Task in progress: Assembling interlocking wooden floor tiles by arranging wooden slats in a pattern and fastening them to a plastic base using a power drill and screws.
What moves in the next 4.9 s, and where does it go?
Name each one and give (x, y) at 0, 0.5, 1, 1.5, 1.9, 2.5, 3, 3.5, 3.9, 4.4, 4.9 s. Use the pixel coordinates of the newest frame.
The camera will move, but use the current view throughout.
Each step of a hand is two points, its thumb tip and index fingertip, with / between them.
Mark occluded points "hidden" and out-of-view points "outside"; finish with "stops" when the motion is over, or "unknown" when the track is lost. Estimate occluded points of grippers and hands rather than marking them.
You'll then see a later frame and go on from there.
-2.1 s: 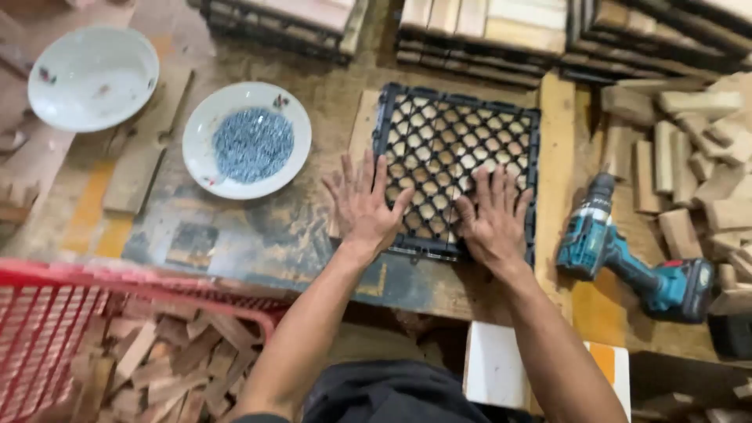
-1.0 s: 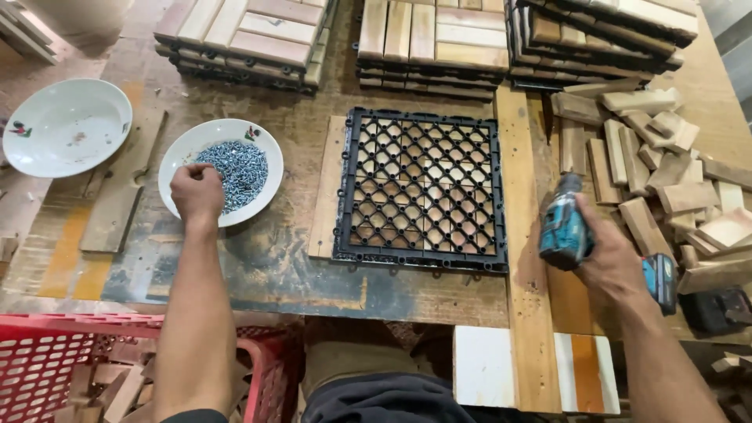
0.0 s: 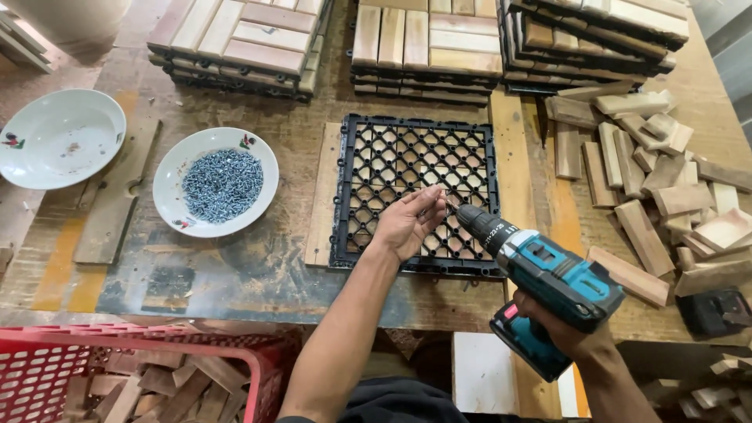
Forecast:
teal and black cordless drill: (552, 280) (563, 284) (573, 288) (575, 235) (553, 224) (543, 216) (555, 226) (561, 274) (559, 253) (516, 246) (493, 221)
left hand: (435, 191)/(440, 189) (436, 194)/(443, 199) (451, 220)/(453, 230) (421, 208)/(427, 205) (419, 215)/(428, 207) (423, 214)/(431, 208) (422, 206)/(428, 213) (431, 222)/(436, 228) (405, 245)/(420, 238) (385, 227)/(390, 217) (413, 208)/(409, 211)
right hand: (517, 298)/(522, 289) (521, 301)/(526, 298) (553, 321)/(567, 262) (563, 269)/(576, 210) (545, 258)/(555, 246) (547, 252)/(542, 233) (553, 265)/(556, 199) (533, 300)/(538, 270) (544, 287)/(551, 248) (515, 280)/(508, 251) (499, 258)/(487, 223)

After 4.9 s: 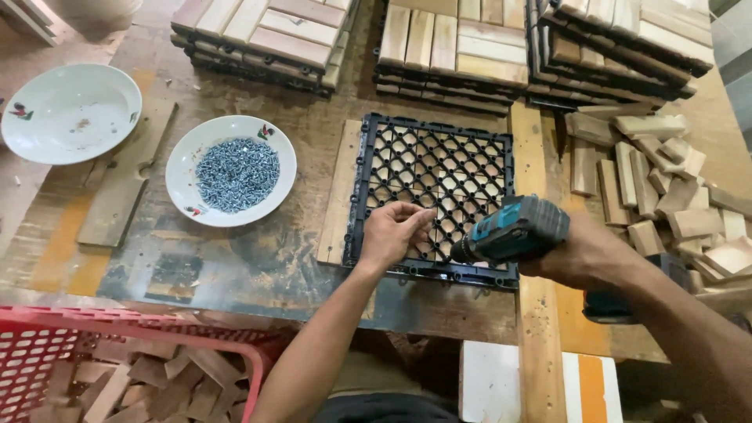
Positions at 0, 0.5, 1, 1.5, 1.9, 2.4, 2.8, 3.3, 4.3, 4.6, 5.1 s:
teal and black cordless drill: (517, 233) (509, 251) (540, 235) (542, 252) (540, 260) (523, 246) (512, 238) (512, 239) (543, 259) (558, 269) (539, 278)
left hand: (433, 214)/(428, 216) (428, 222)/(427, 217) (408, 194)/(420, 201) (406, 198)/(417, 210) (411, 213)/(426, 228) (407, 221)/(385, 189) (406, 222)/(386, 190) (407, 234)/(405, 216) (444, 265)/(444, 250) (441, 260)/(432, 260) (423, 266)/(437, 253)
right hand: (520, 271)/(508, 234) (502, 269)/(506, 260) (511, 261)/(521, 228) (501, 279)/(503, 236) (520, 285)/(527, 274) (519, 284)/(515, 228) (513, 278)/(502, 239) (510, 278)/(504, 241) (535, 294)/(535, 244) (546, 301)/(548, 271) (525, 306)/(522, 280)

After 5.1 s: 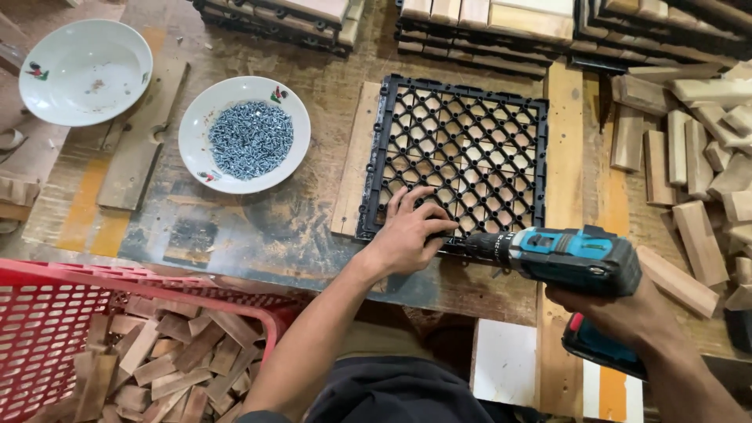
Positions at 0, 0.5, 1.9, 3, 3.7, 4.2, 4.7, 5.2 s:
teal and black cordless drill: (569, 260) (581, 260) (573, 273) (603, 279) (527, 208) (512, 226) (570, 254) (545, 255)
left hand: (442, 242)/(457, 228) (454, 251)/(458, 227) (451, 246)/(456, 235) (425, 217)/(429, 220) (420, 195)/(417, 174) (279, 153)/(251, 141) (223, 138)/(228, 133) (237, 128)/(235, 131)
right hand: (550, 288)/(548, 261) (554, 289)/(558, 266) (553, 301)/(558, 276) (579, 312)/(587, 277) (524, 252)/(510, 213) (518, 249)/(493, 208) (543, 283)/(555, 243) (511, 283)/(521, 263)

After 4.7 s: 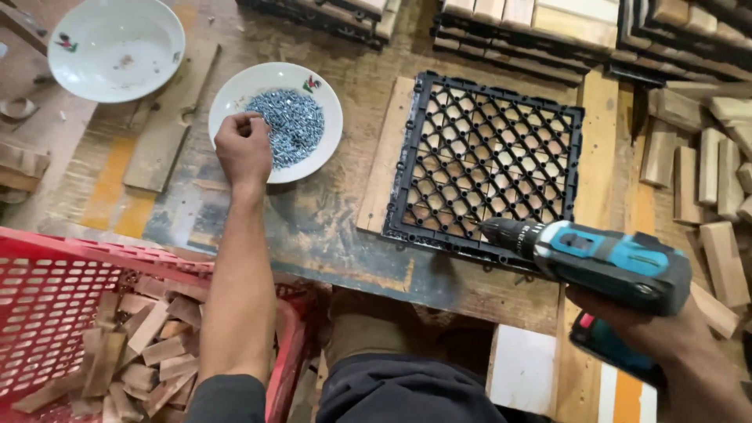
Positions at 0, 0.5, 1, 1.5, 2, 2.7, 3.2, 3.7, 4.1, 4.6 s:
teal and black cordless drill: (604, 266) (579, 265) (581, 277) (577, 283) (551, 238) (485, 193) (495, 209) (553, 250) (536, 241) (506, 166)
left hand: (254, 124)/(259, 119) (270, 115)/(268, 117) (404, 195)/(409, 192) (422, 205)/(432, 207) (362, 218)/(374, 194) (374, 183)/(382, 177) (380, 186)/(387, 181) (406, 176)/(416, 185) (423, 191)/(429, 202) (388, 200)/(399, 198)
right hand: (574, 292)/(588, 253) (542, 291)/(552, 271) (530, 297)/(542, 255) (525, 306)/(536, 238) (528, 272)/(521, 222) (491, 234)/(476, 205) (502, 251)/(490, 230) (527, 281)/(536, 223) (512, 265)/(527, 204) (495, 211)/(493, 168)

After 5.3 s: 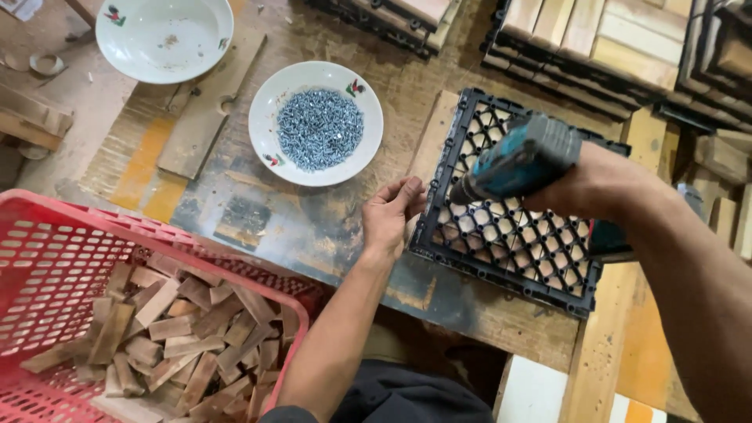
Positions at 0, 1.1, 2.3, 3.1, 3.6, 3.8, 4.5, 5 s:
teal and black cordless drill: (524, 161) (573, 259) (519, 157) (627, 262) (581, 253) (582, 255) (570, 157) (534, 108)
left hand: (416, 180)/(414, 181) (456, 197)/(463, 214) (335, 141)/(321, 127) (362, 128)/(356, 122) (442, 175)/(456, 180) (441, 173)/(456, 178) (446, 191)/(453, 178) (445, 186)/(449, 176)
right hand: (511, 217)/(527, 192) (551, 282)/(553, 217) (530, 204)/(519, 173) (566, 290)/(583, 239) (529, 275)/(549, 218) (529, 277)/(549, 218) (551, 200)/(558, 191) (536, 159)/(532, 140)

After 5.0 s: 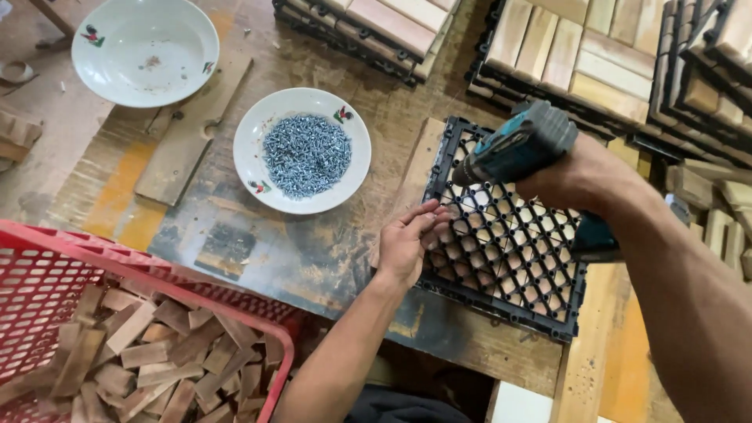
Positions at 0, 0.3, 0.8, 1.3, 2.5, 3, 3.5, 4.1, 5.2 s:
teal and black cordless drill: (522, 146) (516, 154) (586, 283) (593, 308) (613, 193) (576, 149) (558, 191) (625, 318) (618, 189)
handful of small silver screws: hidden hidden (443, 232) (452, 241) (440, 238) hidden hidden (461, 254) hidden
left hand: (434, 216)/(437, 204) (434, 214)/(435, 205) (449, 199)/(448, 208) (465, 208)/(468, 220) (446, 221)/(455, 209) (462, 221)/(464, 213) (455, 212)/(452, 210) (480, 224)/(481, 228) (477, 221)/(485, 215)
right hand: (524, 196)/(520, 177) (527, 200)/(517, 177) (525, 311)/(544, 280) (542, 319)/(557, 289) (585, 233)/(592, 224) (576, 201)/(569, 181) (550, 235)/(558, 206) (572, 331)/(587, 320) (601, 233)/(597, 211)

